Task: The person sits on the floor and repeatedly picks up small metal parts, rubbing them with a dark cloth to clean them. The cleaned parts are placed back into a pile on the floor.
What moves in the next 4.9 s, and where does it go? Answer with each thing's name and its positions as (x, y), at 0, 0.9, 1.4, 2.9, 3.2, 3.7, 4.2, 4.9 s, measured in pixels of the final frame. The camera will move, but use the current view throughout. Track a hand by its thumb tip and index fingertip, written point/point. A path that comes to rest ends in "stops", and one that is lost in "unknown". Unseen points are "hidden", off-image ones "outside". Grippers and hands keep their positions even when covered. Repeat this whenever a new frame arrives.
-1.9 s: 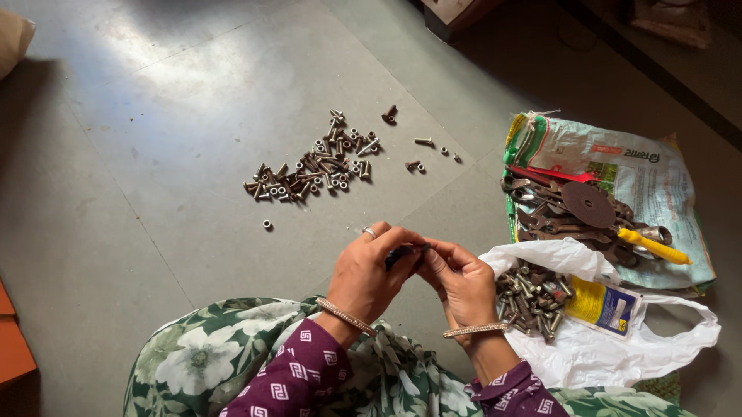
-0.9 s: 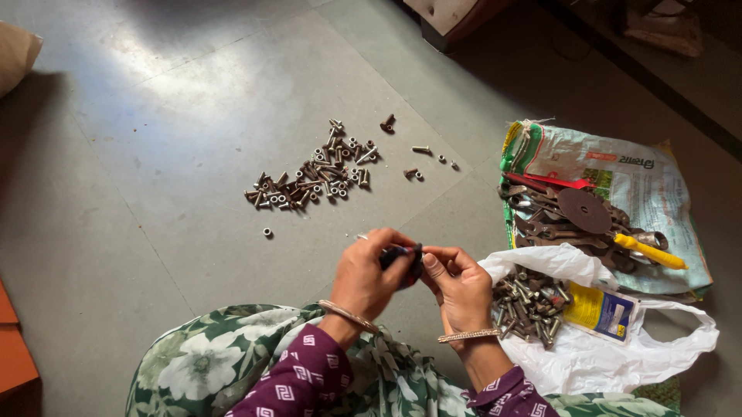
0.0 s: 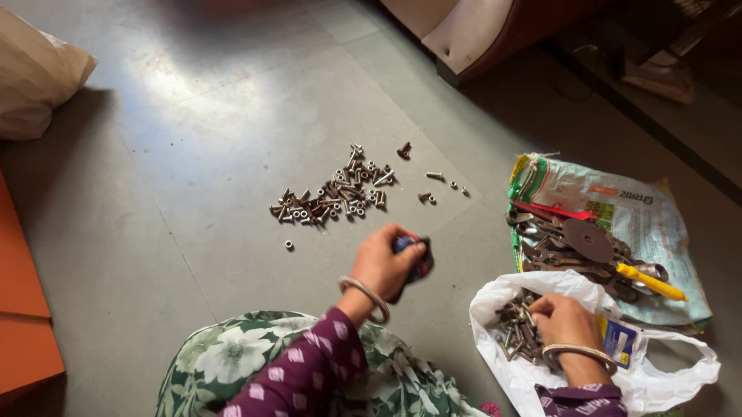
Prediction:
dark cloth: (414, 262) (313, 193) (358, 203) hidden hidden (237, 240) (344, 231) (366, 276)
pile of nuts and bolts: (339, 195) (358, 191) (369, 205) (388, 247) (384, 254) (393, 249) (381, 245) (387, 238)
left hand: (422, 248)/(413, 240) (313, 193)/(309, 187) (362, 199)/(360, 195) (369, 189)/(373, 170) (374, 222)/(376, 206) (251, 242)/(253, 236) (341, 222)/(345, 223) (356, 244)/(359, 251)
right hand: (528, 313)/(531, 305) (391, 179)/(401, 158) (377, 199)/(364, 182) (384, 188)/(377, 168) (384, 227)/(377, 202) (456, 187)/(465, 175) (413, 236)/(405, 217) (433, 247)/(431, 240)

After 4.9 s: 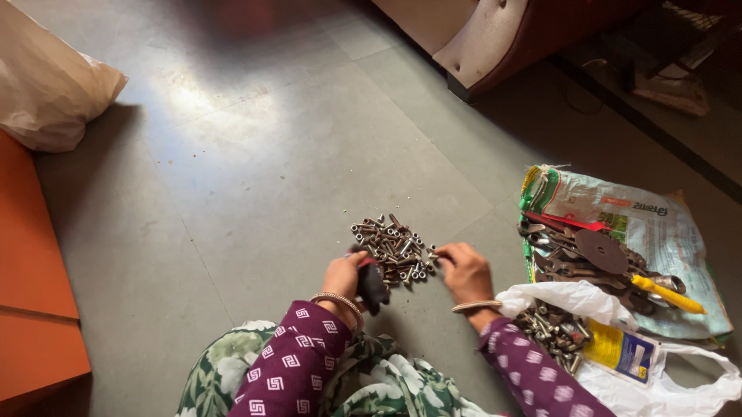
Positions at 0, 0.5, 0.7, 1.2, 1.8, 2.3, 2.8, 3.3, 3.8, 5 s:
dark cloth: (371, 285) (421, 315) (419, 329) (420, 319) (425, 308) (427, 322) (428, 314) (439, 318) (431, 327) (443, 285)
small metal bolt: (432, 254) (432, 299) (428, 306) (435, 285) hidden hidden hidden hidden hidden hidden
left hand: (361, 252)/(364, 259) (416, 280)/(434, 277) (423, 302)/(427, 293) (417, 282)/(430, 284) (429, 282)/(426, 274) (424, 276)/(417, 279) (425, 283)/(416, 285) (437, 287)/(431, 281) (429, 285)/(434, 296) (438, 290)/(436, 279)
right hand: (438, 257)/(436, 250) (442, 307)/(442, 299) (434, 312)/(434, 305) (449, 289)/(444, 293) (429, 297)/(430, 295) (433, 292)/(434, 293) (439, 285)/(439, 281) (447, 280)/(443, 288) (445, 291)/(447, 285) (449, 280)/(446, 289)

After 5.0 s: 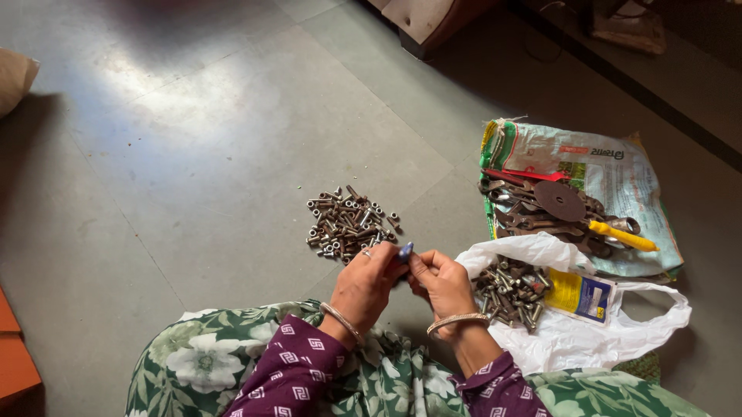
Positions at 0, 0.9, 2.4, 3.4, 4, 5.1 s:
dark cloth: (401, 261) (420, 319) (381, 277) (398, 289) (395, 288) (392, 249)
left hand: (396, 265)/(394, 255) (424, 284)/(431, 291) (368, 241)/(369, 240) (387, 246)/(390, 246) (390, 246)/(392, 247) (402, 248)/(395, 231)
right hand: (411, 254)/(409, 263) (503, 274)/(503, 265) (409, 253)/(409, 247) (413, 241)/(409, 240) (405, 245)/(404, 244) (413, 240)/(410, 232)

